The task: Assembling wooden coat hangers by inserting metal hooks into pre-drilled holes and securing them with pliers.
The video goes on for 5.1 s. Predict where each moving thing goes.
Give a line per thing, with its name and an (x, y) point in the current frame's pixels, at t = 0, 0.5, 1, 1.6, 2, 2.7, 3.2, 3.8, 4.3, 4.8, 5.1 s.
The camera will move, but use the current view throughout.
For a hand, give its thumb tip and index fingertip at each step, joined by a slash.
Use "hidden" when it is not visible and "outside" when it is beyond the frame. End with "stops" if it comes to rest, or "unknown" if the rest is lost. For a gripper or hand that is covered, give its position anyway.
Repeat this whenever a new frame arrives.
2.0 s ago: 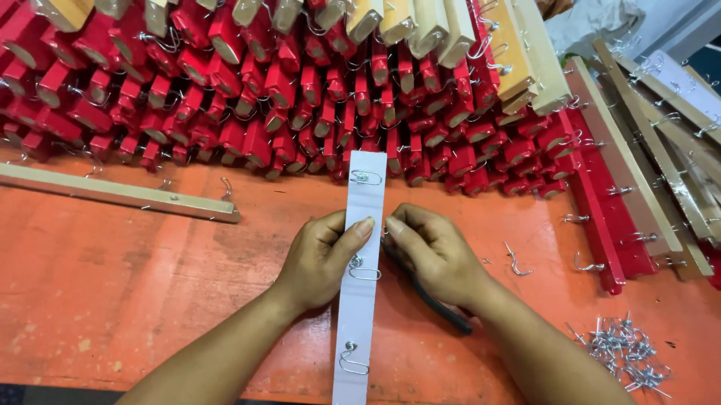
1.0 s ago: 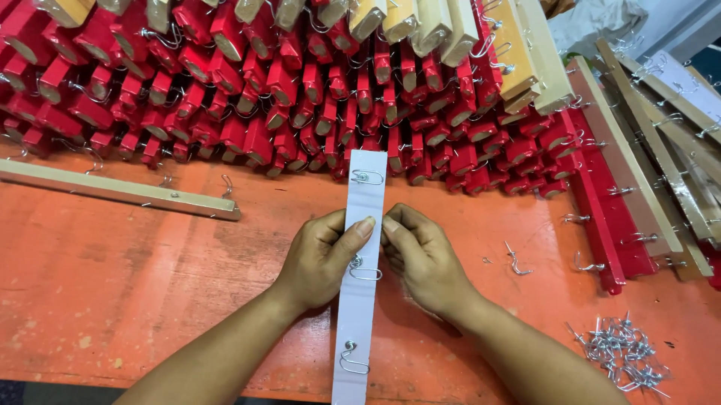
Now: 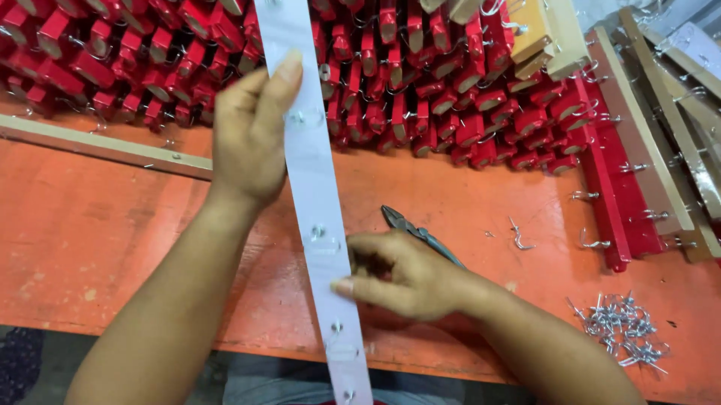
white hanger bar with hooks: (313, 186) (392, 114) (324, 87) (326, 91) (319, 88) (328, 91) (329, 91) (323, 91) (312, 87) (320, 92) (309, 86)
left hand: (292, 65)/(293, 117) (383, 169)/(390, 164) (316, 119)/(328, 127) (320, 125)/(331, 133) (315, 122)/(327, 133) (324, 127)/(333, 138) (322, 125)/(332, 141) (318, 123)/(323, 142) (311, 120)/(314, 139) (316, 127)/(321, 137) (305, 120)/(311, 139)
right hand: (338, 285)/(347, 283) (389, 175)/(385, 178) (361, 209)/(363, 232) (362, 218)/(359, 234) (359, 225)/(356, 226) (358, 228)/(358, 241) (364, 230)/(357, 232) (369, 234)/(363, 229) (360, 226)/(364, 241) (361, 225)/(366, 235) (363, 231)/(362, 223)

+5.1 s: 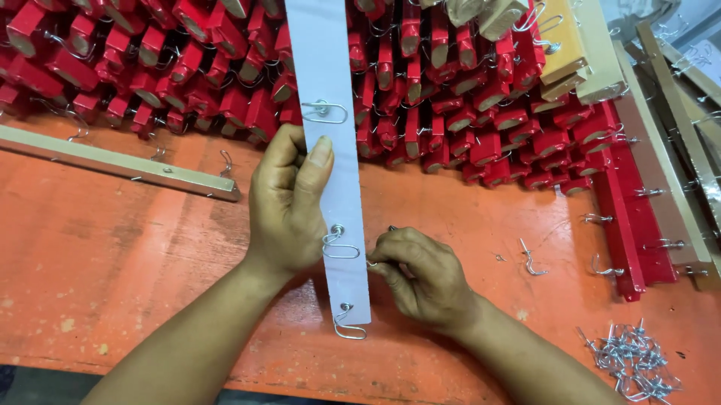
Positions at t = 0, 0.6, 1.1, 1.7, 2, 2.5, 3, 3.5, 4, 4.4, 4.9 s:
white hanger bar with hooks: (324, 105) (316, 104) (332, 111) (325, 107) (322, 105) (321, 107) (307, 101) (319, 103) (314, 110) (310, 102) (310, 101)
left hand: (322, 146)/(326, 165) (317, 144)/(318, 163) (329, 153)/(332, 163) (322, 145)/(321, 173) (320, 145)/(320, 162) (321, 149)/(323, 165) (310, 143)/(320, 161) (318, 143)/(328, 165) (313, 151)/(315, 163) (308, 146)/(310, 167) (316, 145)/(323, 173)
right hand: (377, 264)/(375, 255) (375, 254)/(376, 258) (374, 248)/(381, 271) (379, 267)/(373, 262) (370, 245)/(373, 263) (373, 250)/(379, 267) (379, 255)/(367, 247) (373, 281)/(371, 274) (373, 240)/(372, 258) (374, 246)/(376, 261) (365, 267)/(379, 256)

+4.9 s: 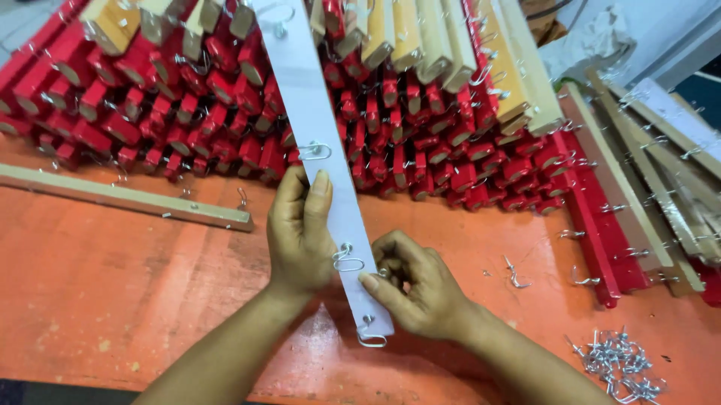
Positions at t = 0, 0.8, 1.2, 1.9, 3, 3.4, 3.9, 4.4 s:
white hanger bar with hooks: (317, 146) outside outside outside hidden hidden hidden hidden
yellow wooden hanger bar: hidden (649, 165) (649, 165) (649, 165) (649, 165) (645, 151) (622, 157) (628, 148)
lavender-white hanger bar: (679, 118) (679, 118) (679, 118) (679, 118) outside outside outside outside
left hand: (322, 178)/(328, 199) (315, 20)/outside (284, 6)/outside (294, 26)/outside (707, 192)/(689, 172) (696, 205)/(656, 197) (659, 195)/(631, 199) (680, 189)/(636, 190)
right hand: (364, 275)/(376, 267) (383, 70)/(394, 73) outside outside outside outside outside outside

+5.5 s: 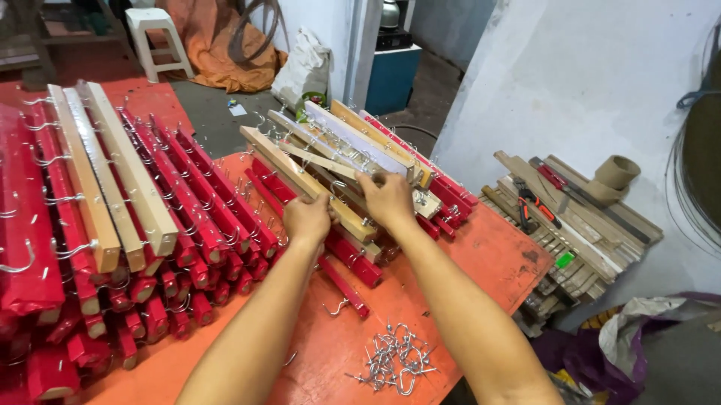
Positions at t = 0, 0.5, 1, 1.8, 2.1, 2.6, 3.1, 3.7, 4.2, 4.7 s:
orange-faced wooden hanger bar: (381, 141) (381, 141) (381, 141) (381, 141) (381, 141) (381, 141) (381, 141) (384, 137) (398, 99) (281, 125)
yellow wooden hanger bar: (306, 183) (308, 188) (308, 186) (308, 193) (311, 197) (309, 200) stops
pale wooden hanger bar: (329, 164) (333, 164) (332, 164) (321, 175) (322, 174) (310, 167) (312, 175) stops
left hand: (331, 199)/(331, 206) (329, 206)/(326, 210) (327, 206)/(323, 208) (328, 217)/(324, 219) (332, 218)/(328, 222) (331, 222)/(311, 222) (314, 229)/(299, 214) (332, 214)/(325, 181) (333, 216)/(331, 189) (273, 222)/(250, 170)
right hand: (349, 178)/(358, 197) (362, 165)/(370, 175) (358, 168)/(371, 175) (347, 190)/(355, 189) (355, 194)/(360, 195) (361, 209)/(365, 218) (431, 177)/(440, 177) (425, 176)/(432, 174) (445, 157)/(450, 154) (461, 185)/(470, 170)

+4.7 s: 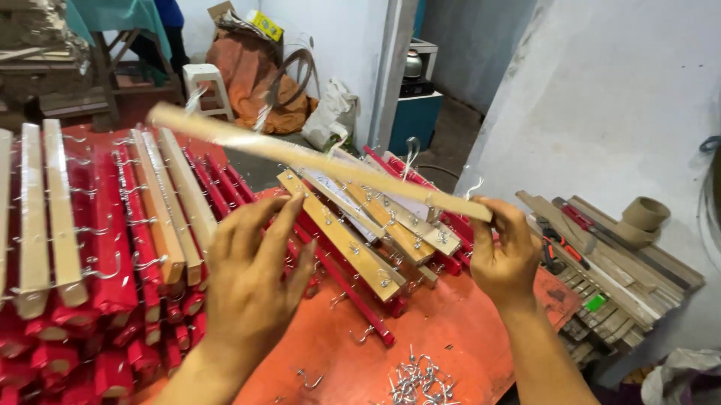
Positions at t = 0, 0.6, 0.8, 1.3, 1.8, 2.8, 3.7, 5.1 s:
orange-faced wooden hanger bar: (321, 164) outside outside outside outside outside outside outside
left hand: (312, 243)/(297, 199) outside outside outside outside outside outside outside
right hand: (476, 217)/(483, 205) (343, 315)/(345, 274) (301, 330)/(289, 300) (168, 400)/(164, 404) (186, 365)/(167, 399) outside outside outside

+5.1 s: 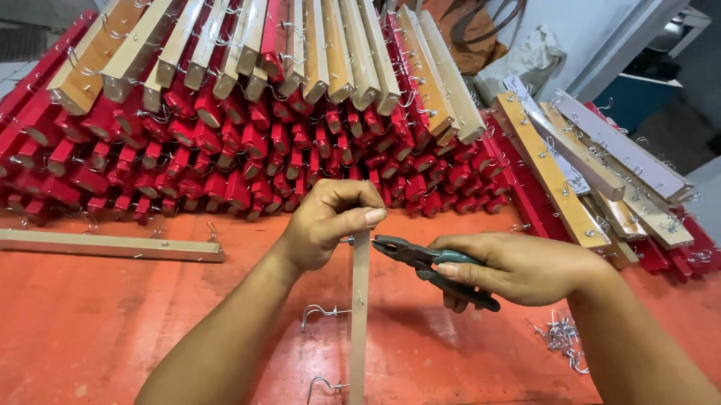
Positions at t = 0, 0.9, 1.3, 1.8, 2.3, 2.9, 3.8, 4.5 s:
dark-handled pliers: (430, 268) (416, 258) (431, 268) (434, 268) (431, 266) (434, 269) (381, 322) (382, 318)
orange-faced wooden hanger bar: (359, 315) (352, 314) (361, 317) (361, 321) (359, 321) (358, 320) (352, 333) (355, 340)
left hand: (381, 216)/(377, 231) (373, 216)/(368, 230) (382, 219)/(377, 231) (384, 223)/(378, 235) (384, 225)/(381, 235) (383, 226)/(381, 235) (347, 177)/(366, 214) (291, 256)/(337, 244)
right hand: (446, 267)/(424, 279) (425, 265)/(416, 281) (440, 270)/(436, 289) (441, 268)/(429, 284) (439, 268)/(427, 280) (437, 268)/(434, 289) (363, 333)/(367, 328) (352, 357)/(356, 323)

